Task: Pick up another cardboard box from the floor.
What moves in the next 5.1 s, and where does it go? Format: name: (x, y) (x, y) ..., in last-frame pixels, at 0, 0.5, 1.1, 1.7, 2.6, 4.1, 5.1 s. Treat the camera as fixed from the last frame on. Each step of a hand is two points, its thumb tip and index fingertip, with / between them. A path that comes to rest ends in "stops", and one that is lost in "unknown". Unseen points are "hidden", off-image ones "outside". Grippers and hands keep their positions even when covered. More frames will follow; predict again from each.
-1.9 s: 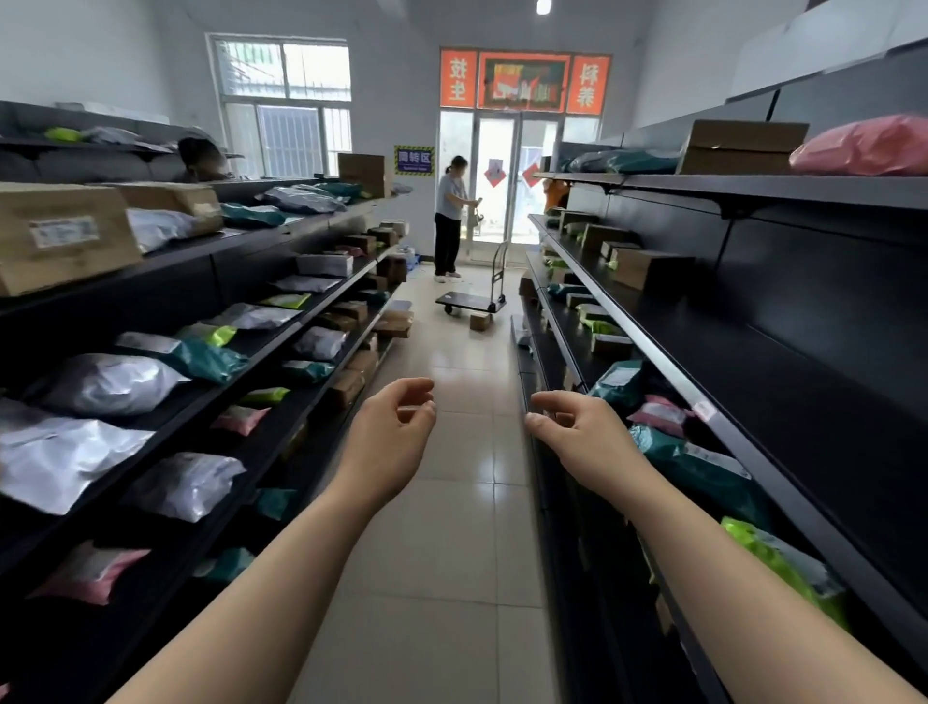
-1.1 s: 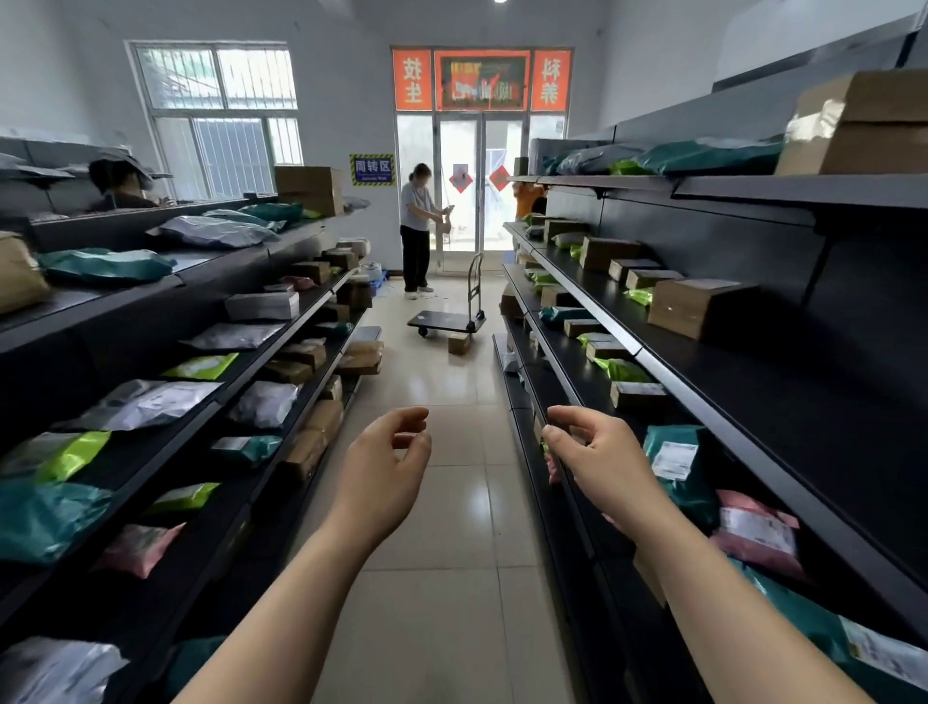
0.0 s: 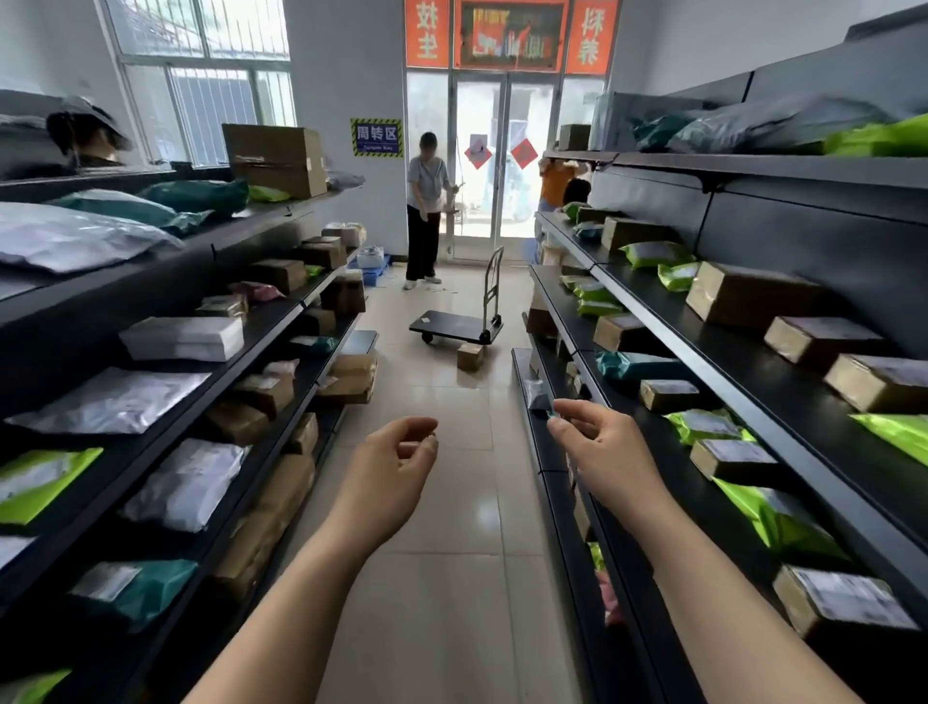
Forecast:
left hand: (433, 435)/(440, 418) (436, 334)/(439, 328) (446, 283)/(447, 279) (440, 253)/(442, 252) (457, 238)/(458, 239) (464, 289)/(465, 289) (464, 344)/(464, 342)
right hand: (551, 416)/(550, 399) (502, 330)/(503, 326) (490, 279)/(490, 277) (473, 254)/(475, 254) (483, 237)/(484, 238) (480, 292)/(482, 291) (475, 347)/(481, 343)

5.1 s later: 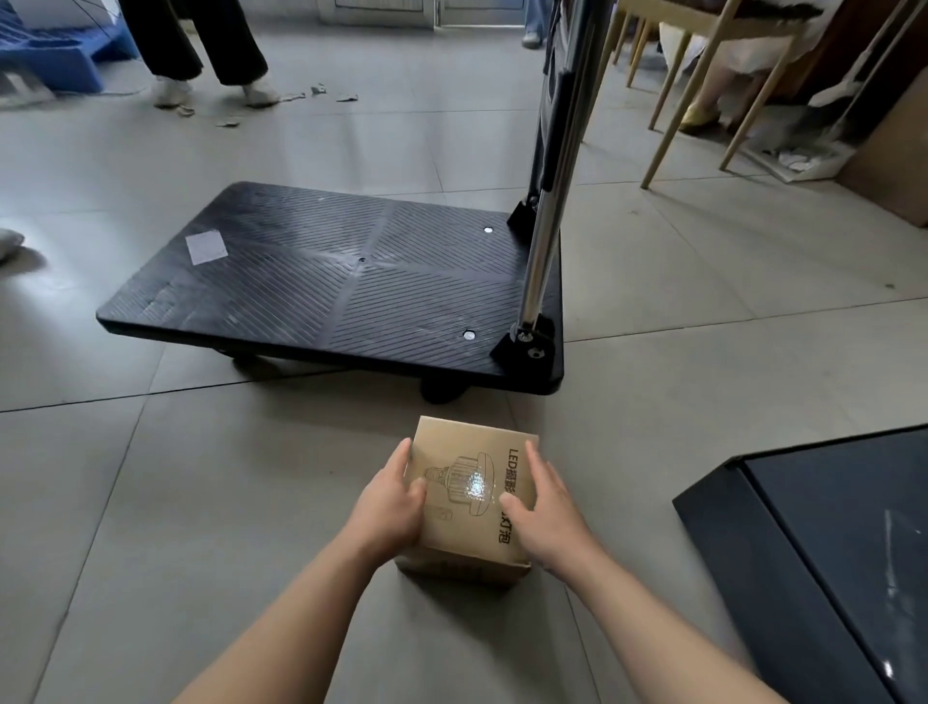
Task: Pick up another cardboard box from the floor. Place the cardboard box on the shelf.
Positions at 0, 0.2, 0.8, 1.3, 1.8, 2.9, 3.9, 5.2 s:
small brown cardboard LED bulb box: (470, 496) (470, 497) (464, 488) (452, 450) (435, 222) hidden hidden hidden
left hand: (420, 474)/(415, 435) (418, 480)/(414, 430) (414, 474)/(405, 421) (374, 423)/(364, 356) outside unknown
right hand: (503, 494)/(526, 436) (497, 498)/(524, 437) (493, 481)/(509, 421) (491, 427)/(513, 350) outside unknown

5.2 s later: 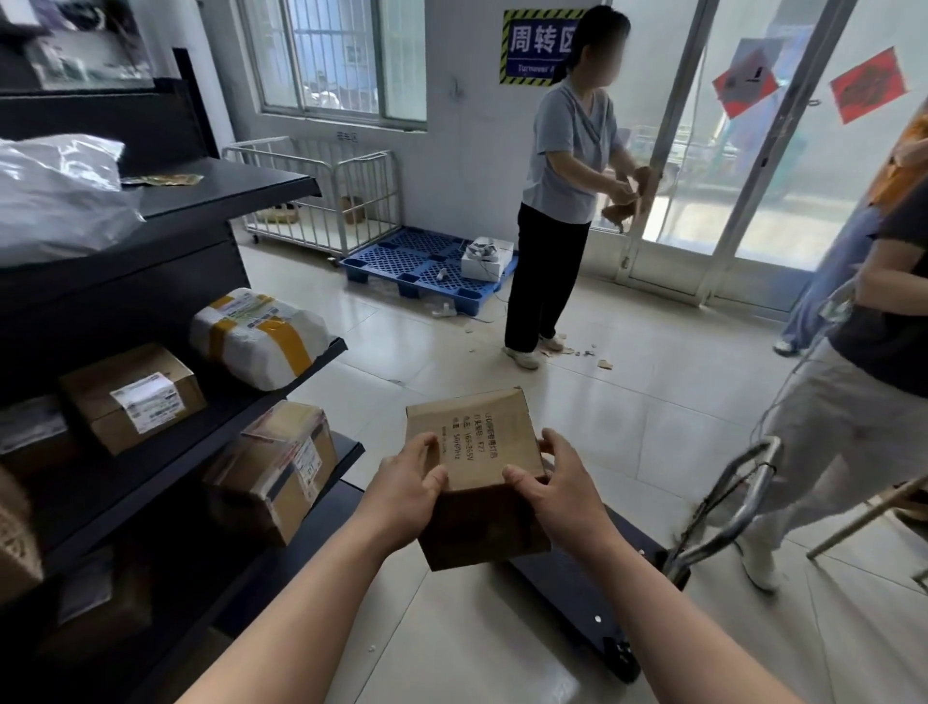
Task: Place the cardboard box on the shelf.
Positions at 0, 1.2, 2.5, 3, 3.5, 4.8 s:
small brown cardboard LED bulb box: (477, 479) (381, 523) (68, 670) (65, 681) outside outside
left hand: (443, 463)/(437, 429) (368, 472)/(315, 460) outside outside outside outside
right hand: (502, 467)/(522, 425) (407, 522)/(394, 455) outside/(96, 568) outside/(121, 580) (112, 691)/(202, 523) outside/(94, 635)

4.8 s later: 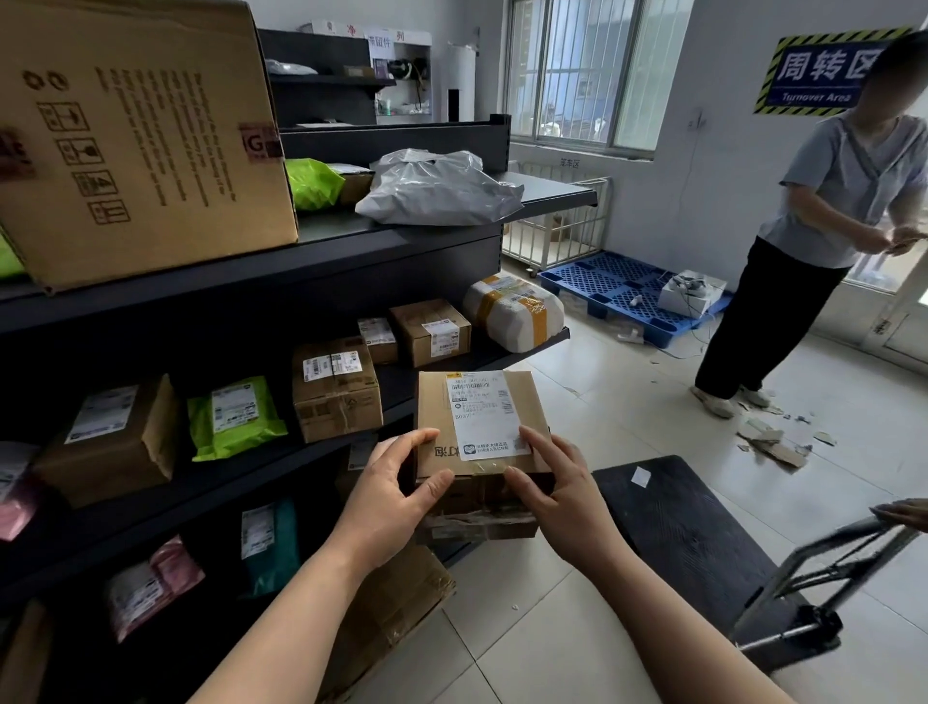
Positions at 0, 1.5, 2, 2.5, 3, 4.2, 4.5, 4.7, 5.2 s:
small brown cardboard LED bulb box: (481, 450) (461, 452) (284, 568) outside hidden hidden hidden hidden hidden
left hand: (449, 468)/(438, 425) (449, 512)/(419, 464) (284, 643)/(206, 604) outside unknown
right hand: (508, 468)/(520, 420) (496, 488)/(487, 419) (333, 575)/(303, 495) outside unknown

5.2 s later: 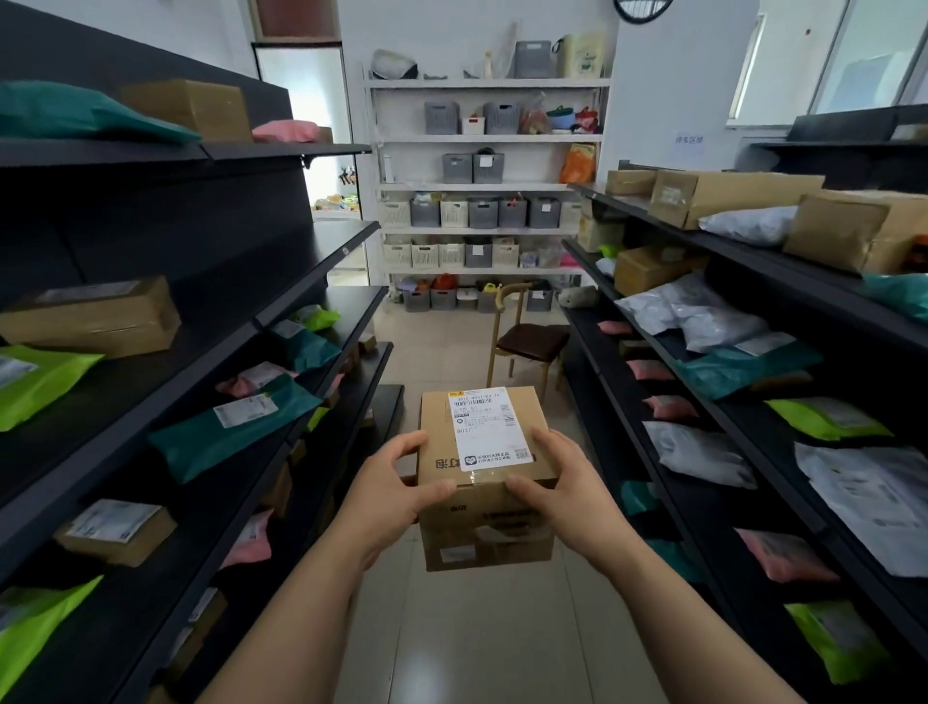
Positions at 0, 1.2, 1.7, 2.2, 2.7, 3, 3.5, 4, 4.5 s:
small brown cardboard LED bulb box: (486, 475) (449, 288) (416, 265) (405, 244) (386, 218) (365, 210) (333, 204) (316, 211) (312, 214)
left hand: (454, 485)/(430, 425) (437, 295)/(416, 276) (405, 268)/(387, 253) (398, 249)/(379, 236) (382, 222)/(361, 209) (362, 211)/(340, 199) (331, 201)/(309, 192) (315, 203)/(294, 199) (305, 205)/(289, 202)
right hand: (509, 474)/(526, 415) (460, 283)/(462, 262) (423, 260)/(425, 243) (413, 240)/(411, 226) (395, 215)/(389, 201) (373, 206)/(367, 192) (339, 199)/(331, 185) (319, 203)/(306, 196) (313, 201)/(302, 198)

